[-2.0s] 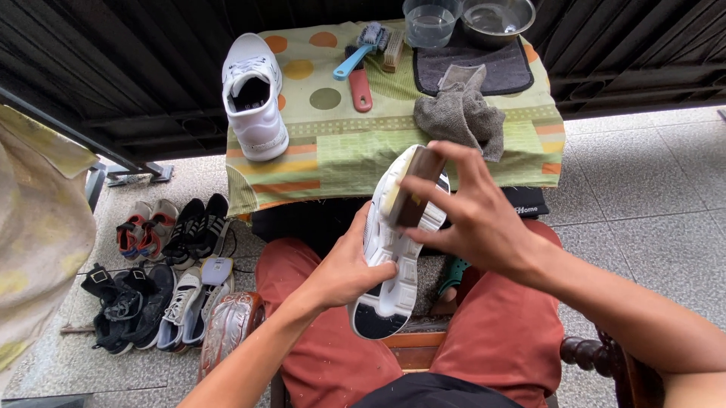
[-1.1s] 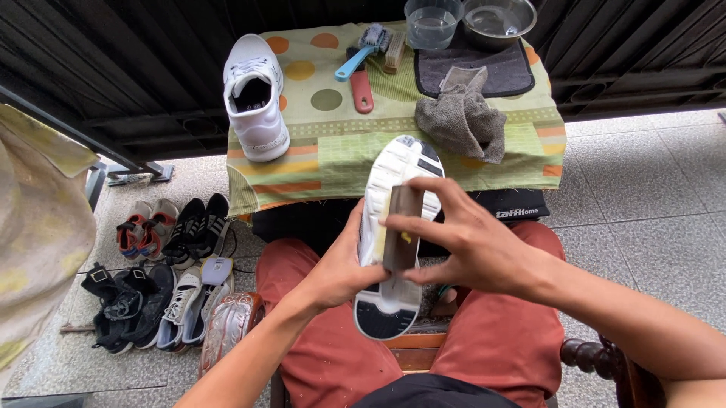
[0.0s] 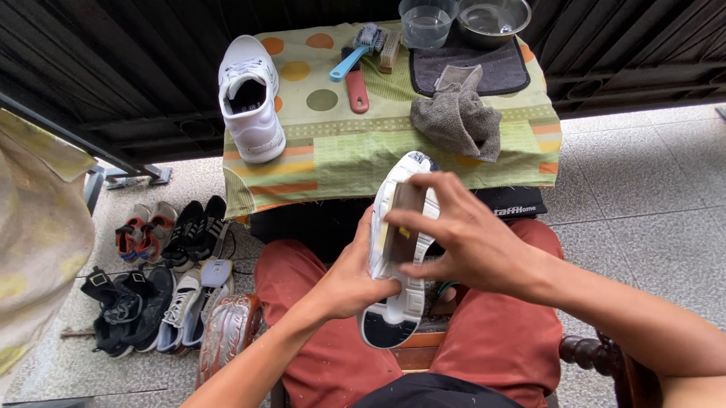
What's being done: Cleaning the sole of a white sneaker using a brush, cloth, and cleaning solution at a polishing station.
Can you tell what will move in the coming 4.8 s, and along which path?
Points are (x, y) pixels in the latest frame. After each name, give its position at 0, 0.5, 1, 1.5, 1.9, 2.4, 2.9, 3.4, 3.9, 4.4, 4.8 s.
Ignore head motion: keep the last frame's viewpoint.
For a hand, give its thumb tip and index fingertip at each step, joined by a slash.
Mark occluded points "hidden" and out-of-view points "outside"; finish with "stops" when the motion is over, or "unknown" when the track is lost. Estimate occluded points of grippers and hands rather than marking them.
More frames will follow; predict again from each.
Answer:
brown wooden block brush: (403, 227) (402, 232) (406, 218) (440, 159) (424, 194) (430, 180) (432, 178) (427, 180) (440, 173) (450, 158) (440, 171)
left hand: (396, 282)/(394, 206) (404, 276)/(387, 201) (386, 275)/(379, 195) (400, 285)/(384, 197) (389, 284)/(379, 198) (398, 293)/(383, 209) (400, 287)/(383, 205) (401, 289)/(385, 205) (399, 288)/(382, 203) stops
right hand: (402, 271)/(385, 218) (397, 276)/(388, 225) (394, 257)/(393, 207) (425, 199)/(433, 151) (409, 238)/(410, 184) (415, 221)/(421, 169) (419, 219)/(422, 169) (415, 224)/(417, 169) (425, 209)/(424, 169) (435, 194)/(438, 145) (428, 213)/(428, 161)

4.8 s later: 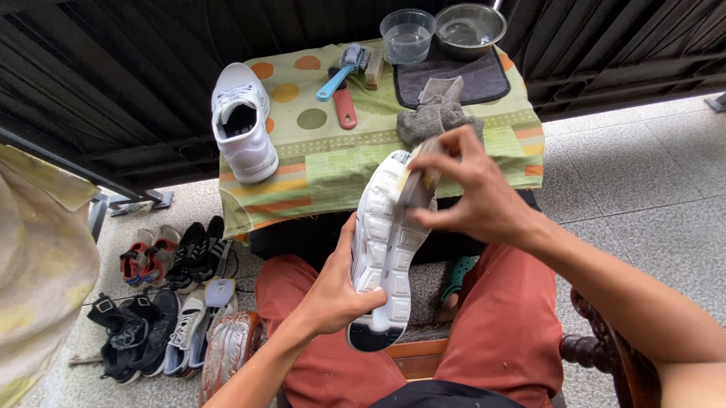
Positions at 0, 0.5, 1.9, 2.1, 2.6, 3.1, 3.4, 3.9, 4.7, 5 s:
brown wooden block brush: (421, 178) (402, 213) (390, 245) (408, 202) (412, 193) (409, 198) (399, 219) (393, 249) (434, 155) (436, 157)
left hand: (381, 290)/(369, 208) (380, 281)/(366, 197) (387, 283)/(367, 199) (390, 285)/(368, 203) (389, 285)/(364, 198) (389, 296)/(369, 214) (387, 295)/(373, 214) (401, 293)/(374, 215) (389, 300)/(370, 216) (381, 286)/(362, 205)
right hand: (412, 219)/(408, 170) (401, 256)/(387, 206) (396, 287)/(373, 243) (398, 241)/(393, 197) (399, 231)/(399, 185) (404, 242)/(394, 191) (394, 258)/(386, 206) (397, 296)/(377, 243) (417, 178)/(426, 145) (417, 195)/(424, 148)

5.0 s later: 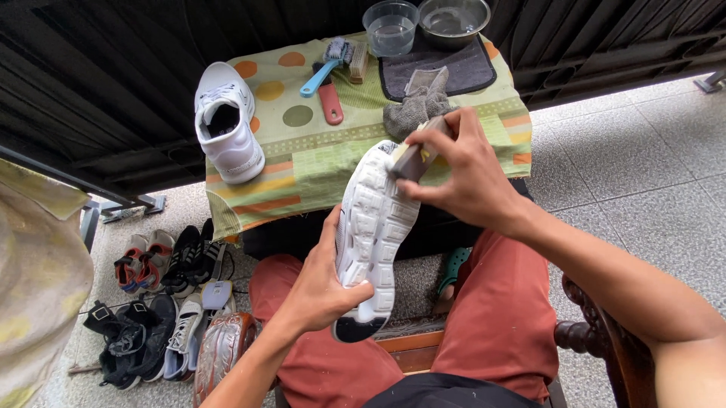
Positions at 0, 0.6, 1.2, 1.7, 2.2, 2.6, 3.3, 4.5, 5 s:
white sneaker with black-tipped sole: (373, 240) (355, 234) (371, 244) (371, 244) (360, 234) (360, 237) (358, 238) (363, 242) (357, 234)
brown wooden block brush: (420, 151) (396, 195) (419, 159) (428, 149) (419, 151) (409, 177) (395, 209) (410, 192) (415, 186)
left hand: (369, 282)/(348, 202) (359, 275)/(335, 197) (365, 287)/(353, 205) (362, 292)/(352, 209) (346, 272)/(340, 191) (350, 268)/(340, 191) (354, 267)/(338, 194) (359, 272)/(343, 202) (354, 268)/(336, 197)
right hand: (402, 189)/(408, 142) (389, 229)/(389, 175) (406, 202)/(405, 155) (413, 190)/(413, 147) (415, 188)/(417, 122) (397, 210)/(401, 161) (389, 245)/(383, 208) (396, 228)/(399, 191) (400, 223)/(403, 182)

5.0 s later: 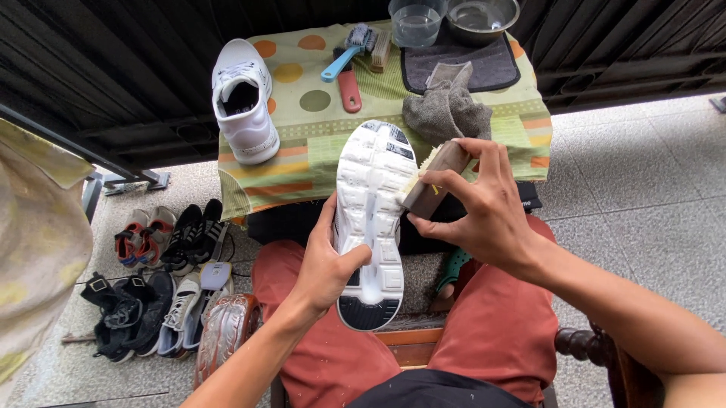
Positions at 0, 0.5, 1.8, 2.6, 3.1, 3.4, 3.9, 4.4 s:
white sneaker with black-tipped sole: (371, 224) (372, 228) (366, 227) (384, 232) (370, 227) (387, 236) (386, 234) (374, 225)
brown wooden block brush: (436, 180) (441, 167) (444, 176) (469, 136) (427, 192) (453, 162) (441, 173) (459, 130)
left hand: (366, 259)/(351, 186) (361, 262)/(359, 183) (347, 261)/(356, 182) (359, 266)/(370, 186) (352, 261)/(356, 192) (370, 269)/(379, 191) (373, 265)/(376, 187) (361, 258)/(361, 191)
right hand: (416, 216)/(424, 175) (428, 205)/(437, 160) (428, 217)/(438, 167) (450, 163)/(472, 124) (406, 229)/(420, 188) (432, 199)/(445, 153) (423, 204)/(440, 161) (440, 157)/(459, 123)

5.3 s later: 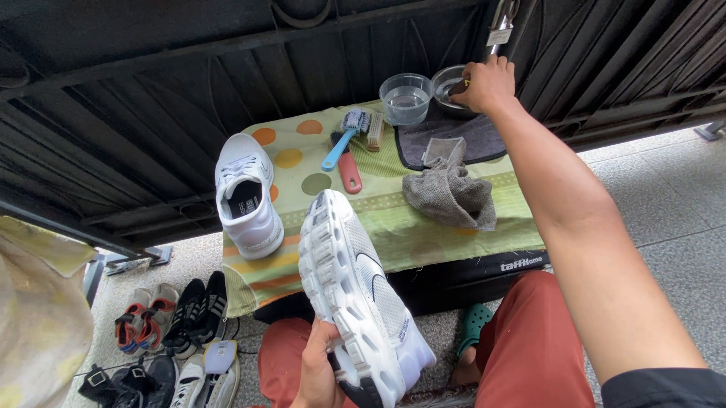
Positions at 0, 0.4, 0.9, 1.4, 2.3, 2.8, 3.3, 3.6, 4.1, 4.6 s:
white sneaker with black-tipped sole: (355, 304) (340, 309) (379, 316) (379, 313) (381, 327) (381, 333) (384, 330) (380, 331) (373, 331) (380, 329)
brown wooden block brush: (462, 86) (470, 72) (473, 63) (417, 220) (427, 287) (435, 257) (431, 268) (426, 275) (409, 319) (413, 317)
left hand: (340, 324)/(348, 308) (310, 318)/(331, 314) (398, 354)/(367, 284) (397, 349)/(343, 303) (389, 337)/(375, 294) (383, 342)/(370, 298) (382, 352)/(373, 302) (379, 353)/(367, 301) (372, 356)/(361, 306) (379, 357)/(368, 303)
right hand: (450, 96)/(465, 73) (447, 84)/(467, 61) (457, 62)/(483, 52) (412, 255)/(409, 201) (415, 325)/(421, 265) (422, 288)/(432, 233) (419, 299)/(425, 243) (415, 306)/(423, 250) (407, 361)/(404, 301) (408, 357)/(408, 301)

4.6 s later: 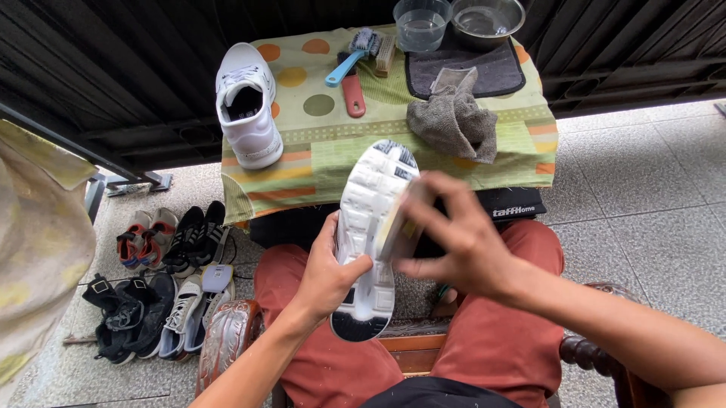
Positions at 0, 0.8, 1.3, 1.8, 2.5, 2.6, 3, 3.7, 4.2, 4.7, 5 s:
white sneaker with black-tipped sole: (371, 239) (368, 246) (386, 255) (387, 262) (395, 263) (393, 266) (388, 260) (391, 255) (386, 255) (384, 258) (388, 262)
brown wooden block brush: (404, 223) (433, 170) (425, 184) (398, 234) (428, 169) (396, 239) (401, 222) (429, 177) (400, 216) (388, 240) (390, 236)
left hand: (367, 262)/(362, 215) (360, 269)/(361, 221) (376, 281)/(377, 235) (393, 275)/(384, 231) (407, 293)/(384, 216) (403, 290)/(383, 216) (384, 279)/(379, 207) (385, 277)/(369, 209) (384, 284)/(365, 207) (375, 281)/(363, 209) (380, 281)/(368, 212)
right hand: (395, 261)/(401, 205) (421, 207)/(436, 147) (415, 218)/(425, 158) (389, 275)/(393, 215) (418, 204)/(423, 151) (391, 275)/(387, 218) (396, 255)/(396, 200) (416, 211)/(424, 159) (399, 252)/(391, 204) (385, 280)/(375, 230) (384, 276)/(376, 228)

